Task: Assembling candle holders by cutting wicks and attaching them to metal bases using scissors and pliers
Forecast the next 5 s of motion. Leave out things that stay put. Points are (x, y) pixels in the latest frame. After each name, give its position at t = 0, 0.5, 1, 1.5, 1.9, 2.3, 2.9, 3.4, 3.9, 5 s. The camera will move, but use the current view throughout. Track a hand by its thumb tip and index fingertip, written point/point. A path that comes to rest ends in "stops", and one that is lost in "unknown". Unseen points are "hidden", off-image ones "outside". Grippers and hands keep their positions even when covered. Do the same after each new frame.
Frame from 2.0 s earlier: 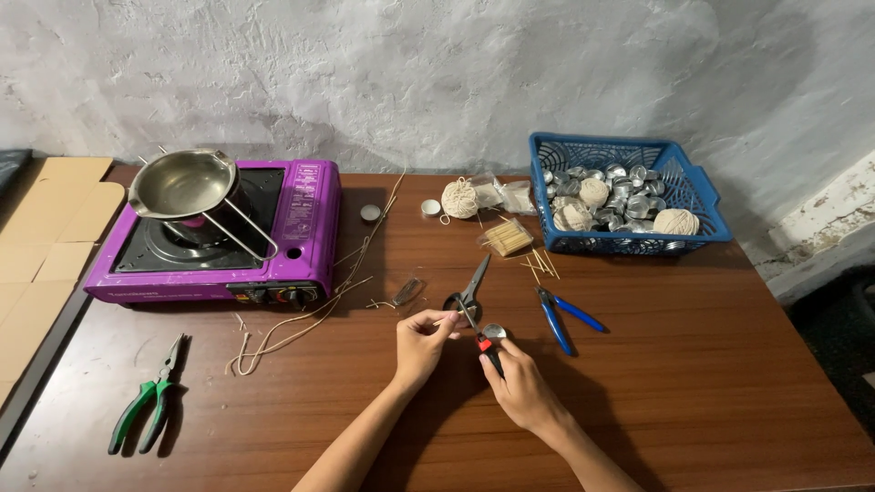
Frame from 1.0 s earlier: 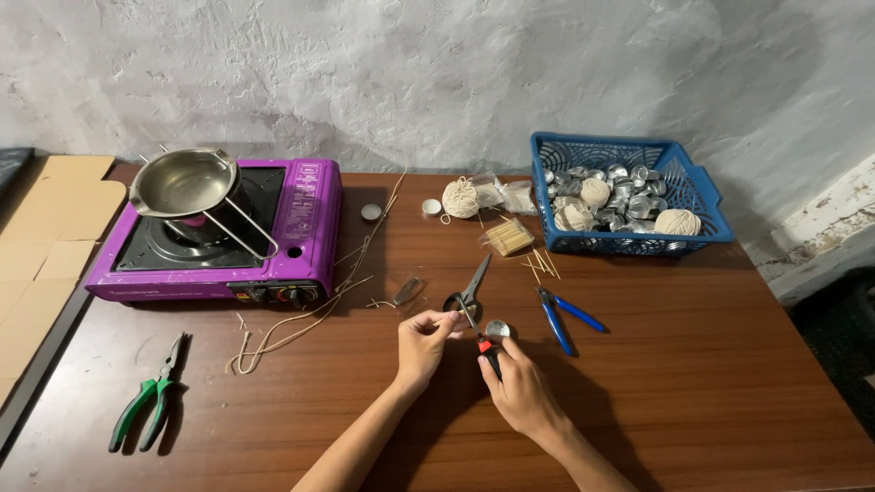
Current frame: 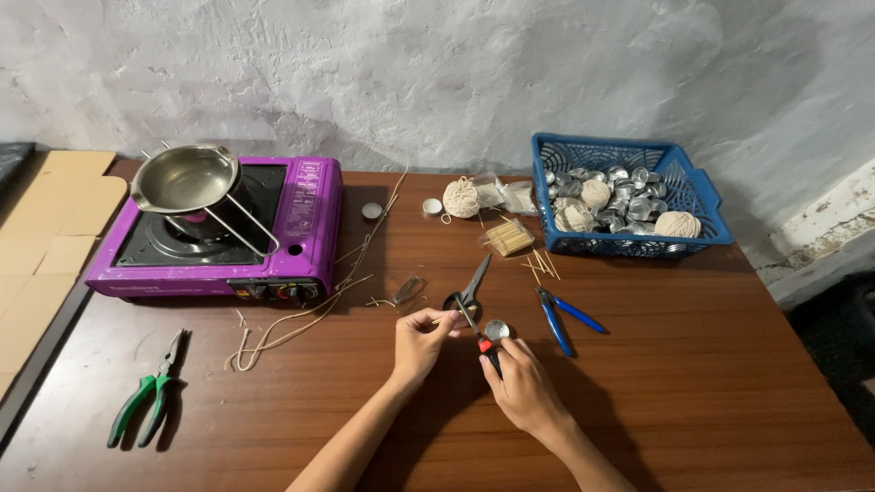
red and black pliers: (483, 343) (483, 342) (482, 342) (484, 343) (482, 343) (483, 343) (494, 284) (439, 243) stops
wooden toothpick wick holder: (466, 310) (466, 311) (465, 309) (465, 309) (464, 310) (462, 310) (446, 306) (452, 317) (456, 305) (441, 352)
left hand: (458, 314)/(459, 318) (459, 314)/(461, 316) (458, 313)/(460, 317) (458, 314)/(460, 317) (456, 314)/(459, 319) (456, 314)/(459, 318) (433, 308)/(431, 316) (441, 316)/(439, 323) (448, 309)/(448, 309) (382, 297)/(378, 292)
right hand: (482, 359)/(490, 368) (483, 358)/(491, 367) (483, 357)/(490, 367) (482, 358)/(489, 360) (482, 358)/(492, 370) (483, 359)/(487, 363) (495, 299)/(512, 312) (440, 261)/(455, 250) (472, 279)/(458, 273) (457, 303)/(469, 303)

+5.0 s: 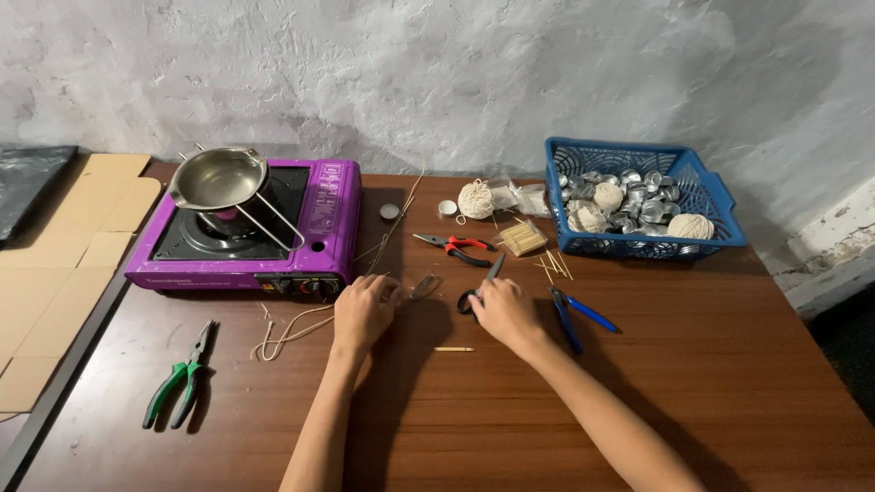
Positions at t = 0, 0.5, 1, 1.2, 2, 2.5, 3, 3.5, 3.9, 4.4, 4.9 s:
black-handled scissors: (487, 280) (490, 272) (499, 284) (509, 284) (476, 331) (476, 337) (483, 344) (524, 283) (508, 289) (495, 288) (495, 288)
wooden toothpick wick holder: (454, 348) (454, 348) (454, 348) (454, 348) (454, 348) (454, 348) (454, 348) (454, 348) (454, 348) (454, 338) (453, 326)
length of waxed wick: hidden (418, 276) (431, 281) (437, 286) (466, 305) (465, 309) hidden hidden hidden hidden hidden
tiny wick piece: hidden hidden hidden hidden hidden (475, 306) (481, 316) (488, 325) stops
left hand: (399, 293)/(395, 288) (414, 286)/(413, 277) (433, 285)/(433, 281) (432, 289)/(432, 288) (461, 308)/(463, 312) (467, 314)/(468, 318) (472, 316)/(472, 318) (422, 318)/(418, 313) (430, 334)/(424, 318) (466, 347)/(459, 340) (453, 310)/(457, 307)
right hand: (471, 302)/(483, 302) (478, 309)/(482, 302) (491, 312)/(509, 298) (507, 297)/(516, 283) (469, 361)/(471, 352) (465, 357)/(472, 357) (474, 361)/(480, 365) (539, 315)/(532, 293) (535, 304)/(520, 281) (493, 320)/(500, 317) (490, 333)/(495, 325)

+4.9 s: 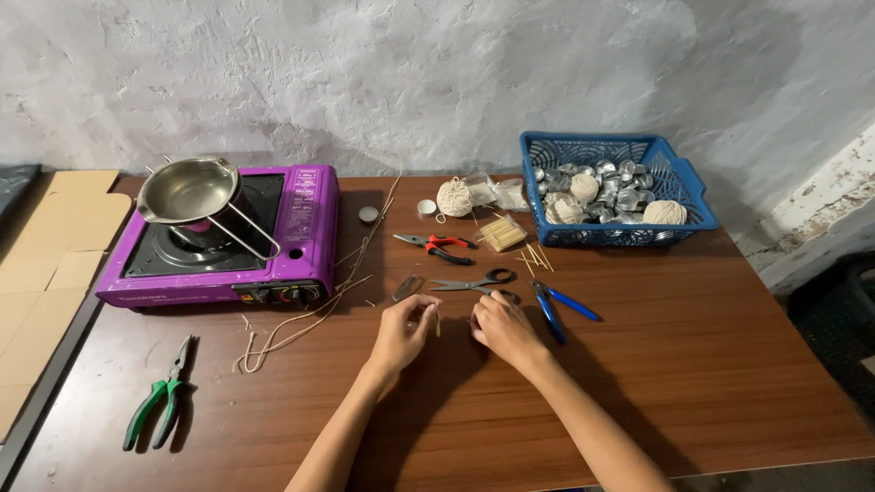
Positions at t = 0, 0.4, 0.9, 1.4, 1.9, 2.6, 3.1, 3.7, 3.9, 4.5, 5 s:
wooden toothpick wick holder: (437, 325) (448, 316) (451, 316) (453, 316) (460, 314) (460, 311) (467, 312) (461, 313) stops
left hand: (436, 309)/(440, 306) (433, 298)/(436, 298) (436, 299)/(439, 298) (439, 304)/(443, 302) (445, 309)/(449, 305) (447, 308)/(449, 307) (449, 309)/(449, 306) stops
right hand: (476, 329)/(480, 322) (467, 334)/(467, 323) (462, 333)/(462, 324) (464, 327)/(462, 322) (471, 320)/(468, 318) (461, 314)/(461, 311) (460, 316)/(464, 297) (460, 314)/(459, 313) stops

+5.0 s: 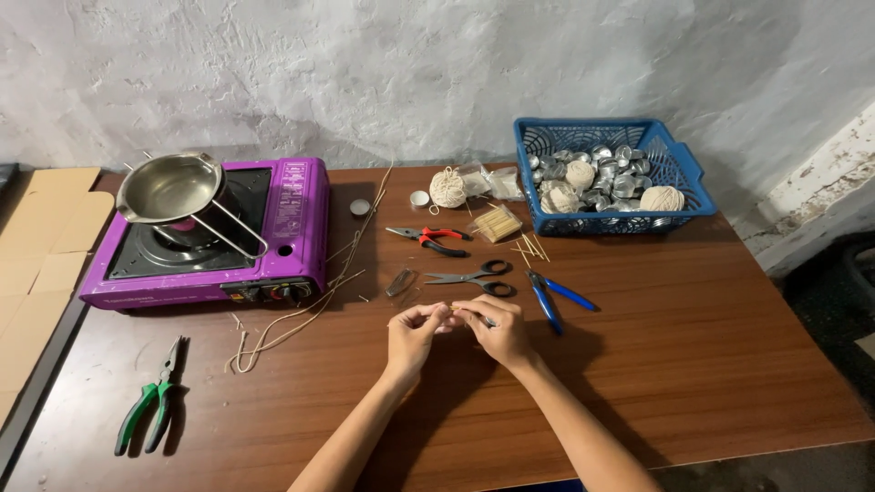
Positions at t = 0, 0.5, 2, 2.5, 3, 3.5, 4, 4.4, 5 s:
metal tealight cup: (493, 317) (493, 317) (493, 317) (493, 317) (493, 317) (501, 311) (504, 313) (515, 309) (513, 309)
wooden toothpick wick holder: (453, 309) (455, 309) (497, 316) (496, 313) (497, 310) (499, 312) (503, 313) (508, 313) (513, 310)
left hand: (448, 305)/(447, 302) (447, 307)/(446, 304) (493, 301)/(490, 291) (493, 304)/(489, 294) (491, 301)/(487, 291) (494, 302)/(486, 293) (504, 330)/(484, 283) (506, 329)/(487, 277) (513, 332)/(495, 279)
right hand: (455, 306)/(452, 305) (452, 306)/(453, 308) (500, 329)/(501, 330) (498, 330)/(500, 327) (499, 327)/(500, 324) (498, 330)/(500, 326) (508, 327)/(509, 326) (512, 329)/(512, 330) (521, 326)/(520, 325)

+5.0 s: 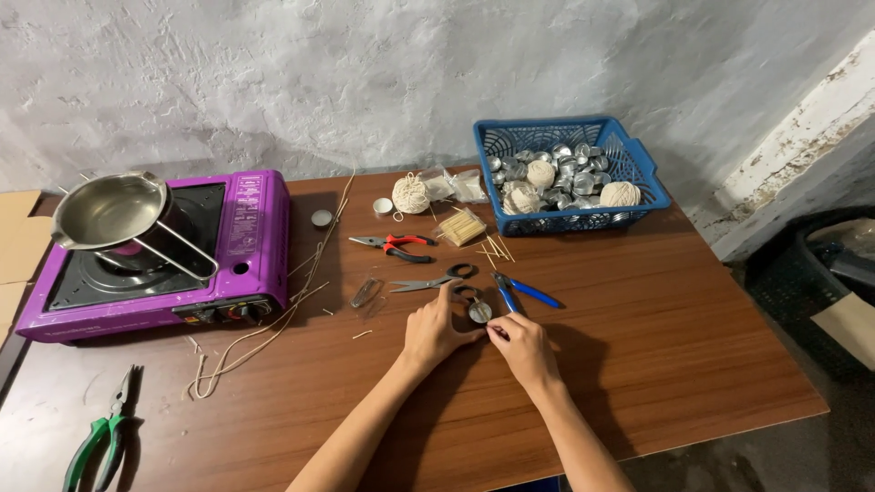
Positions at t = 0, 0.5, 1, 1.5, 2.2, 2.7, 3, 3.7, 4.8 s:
blue-handled cutters: (514, 291) (514, 291) (514, 291) (514, 291) (514, 291) (514, 291) (517, 293) (393, 324) (400, 324)
left hand: (480, 336)/(460, 283) (477, 333)/(458, 283) (478, 330)/(459, 281) (481, 327)/(459, 279) (482, 329)/(460, 283) (482, 332)/(462, 282) (470, 337)/(449, 289) (367, 312)/(355, 304) (376, 316)/(367, 303)
right hand: (490, 329)/(488, 327) (486, 331)/(486, 326) (485, 343)/(492, 314) (493, 339)/(478, 288) (487, 341)/(475, 290) (494, 334)/(496, 276) (511, 325)/(539, 295) (406, 354)/(424, 328) (490, 339)/(483, 286)

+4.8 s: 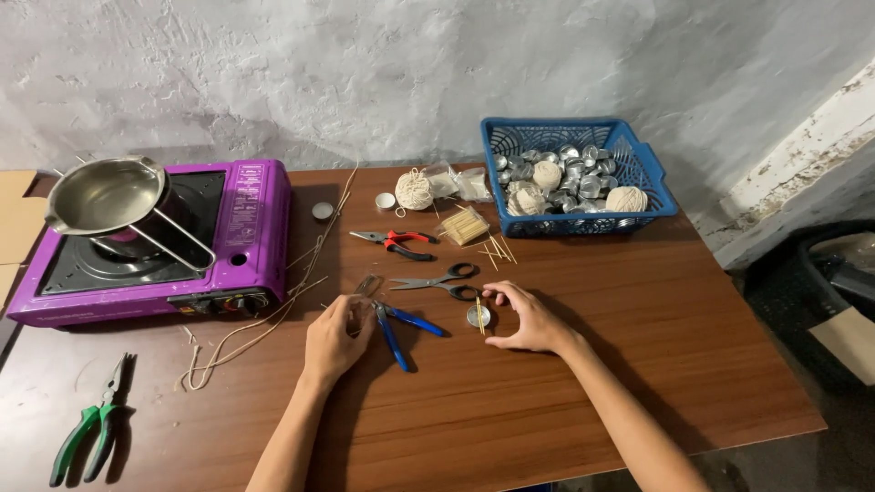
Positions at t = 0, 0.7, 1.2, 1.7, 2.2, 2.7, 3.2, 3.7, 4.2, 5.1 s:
blue-handled cutters: (398, 325) (398, 325) (427, 324) (411, 312) stops
metal tealight cup: (479, 316) (479, 315) (504, 307) (528, 294) (527, 293) (512, 288) (502, 289) (492, 287) stops
wooden toothpick wick holder: (480, 314) (480, 315) (504, 307) (529, 294) (528, 293) (514, 288) (502, 289) (492, 287) stops
left hand: (374, 315)/(366, 303) (385, 316)/(379, 301) (442, 324)/(428, 314) (478, 307)/(475, 295) (471, 303)/(470, 294) (470, 301)/(470, 295) (466, 302)/(463, 290) (463, 303)/(456, 289) (424, 321)/(406, 318) (435, 358)/(423, 333)
right hand: (489, 344)/(484, 290) (486, 331)/(483, 286) (510, 322)/(506, 276) (536, 308)/(531, 261) (535, 307)/(531, 260) (521, 302)/(516, 260) (509, 303)/(505, 260) (499, 303)/(497, 258) (501, 305)/(503, 257) (538, 188)/(565, 194)

